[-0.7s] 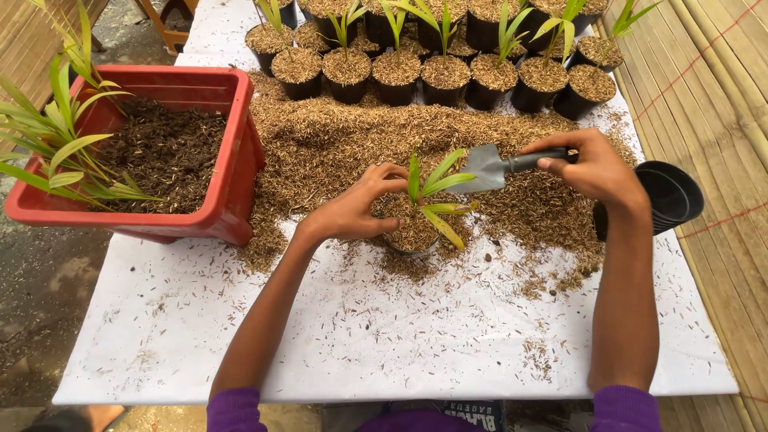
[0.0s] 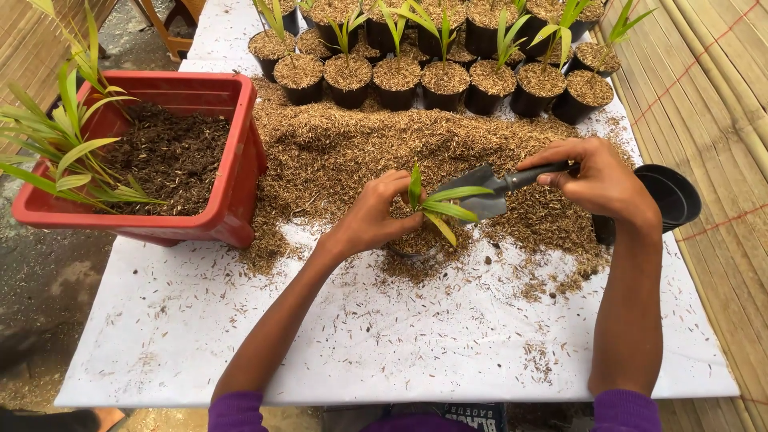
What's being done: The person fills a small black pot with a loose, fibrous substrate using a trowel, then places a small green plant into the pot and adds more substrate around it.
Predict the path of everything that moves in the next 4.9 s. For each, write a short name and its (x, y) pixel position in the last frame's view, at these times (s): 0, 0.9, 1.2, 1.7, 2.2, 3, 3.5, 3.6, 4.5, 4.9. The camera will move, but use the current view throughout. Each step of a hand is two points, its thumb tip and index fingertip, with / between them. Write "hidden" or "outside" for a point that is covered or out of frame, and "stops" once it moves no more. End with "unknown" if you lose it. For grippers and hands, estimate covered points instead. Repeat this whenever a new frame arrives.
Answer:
gray hand trowel with black handle: (498, 186) (477, 186) (461, 189) (458, 183) (487, 192) (489, 198) (485, 199) (482, 199) stops
left hand: (422, 219)/(421, 208) (425, 215)/(430, 176) (422, 215)/(431, 175) (419, 218)/(431, 174) (412, 227)/(427, 196) (405, 227)/(416, 209) (403, 225)/(414, 208) (405, 225)/(416, 207) (399, 244)/(409, 191) (400, 259)/(412, 190)
right hand: (541, 182)/(518, 170) (513, 184)/(495, 173) (496, 187)/(479, 178) (492, 184)/(476, 174) (522, 186)/(501, 177) (523, 188)/(503, 180) (520, 192)/(499, 185) (520, 188)/(500, 181) (512, 190)/(493, 184) (513, 191)/(493, 187)

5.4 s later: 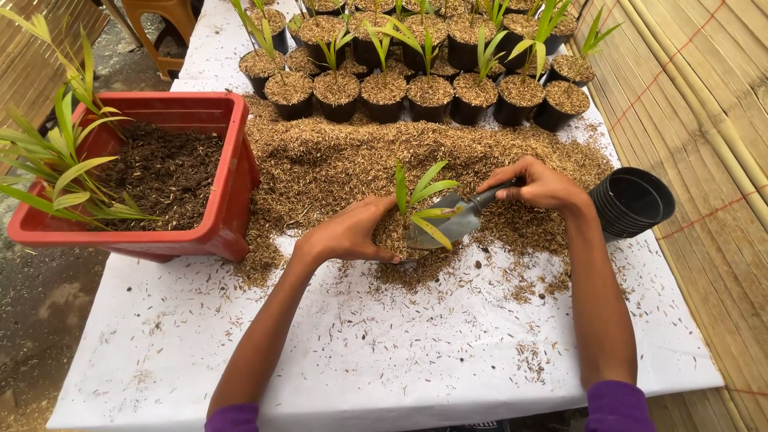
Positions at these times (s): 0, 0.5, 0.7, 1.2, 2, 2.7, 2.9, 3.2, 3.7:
gray hand trowel with black handle: (468, 208) (468, 211) (481, 208) (476, 238) (467, 244) stops
small black pot with green seedling: (402, 238) (399, 235) (400, 235) (410, 236) (416, 203) (419, 219) (407, 188) (322, 99) (294, 62)
left hand: (390, 266)/(399, 198) (385, 265)/(396, 198) (387, 265)/(396, 198) (408, 267)/(415, 182) (434, 234)/(407, 156) (424, 253)/(392, 170) (367, 233)/(339, 191) (322, 229)/(305, 216) (319, 225)/(307, 221)
right hand: (500, 197)/(482, 194) (496, 199)/(477, 195) (511, 196)/(493, 193) (495, 217)/(477, 207) (426, 246)/(426, 168) (435, 259)/(428, 187) (406, 232)/(411, 151) (306, 136)/(330, 80) (281, 87)/(304, 39)

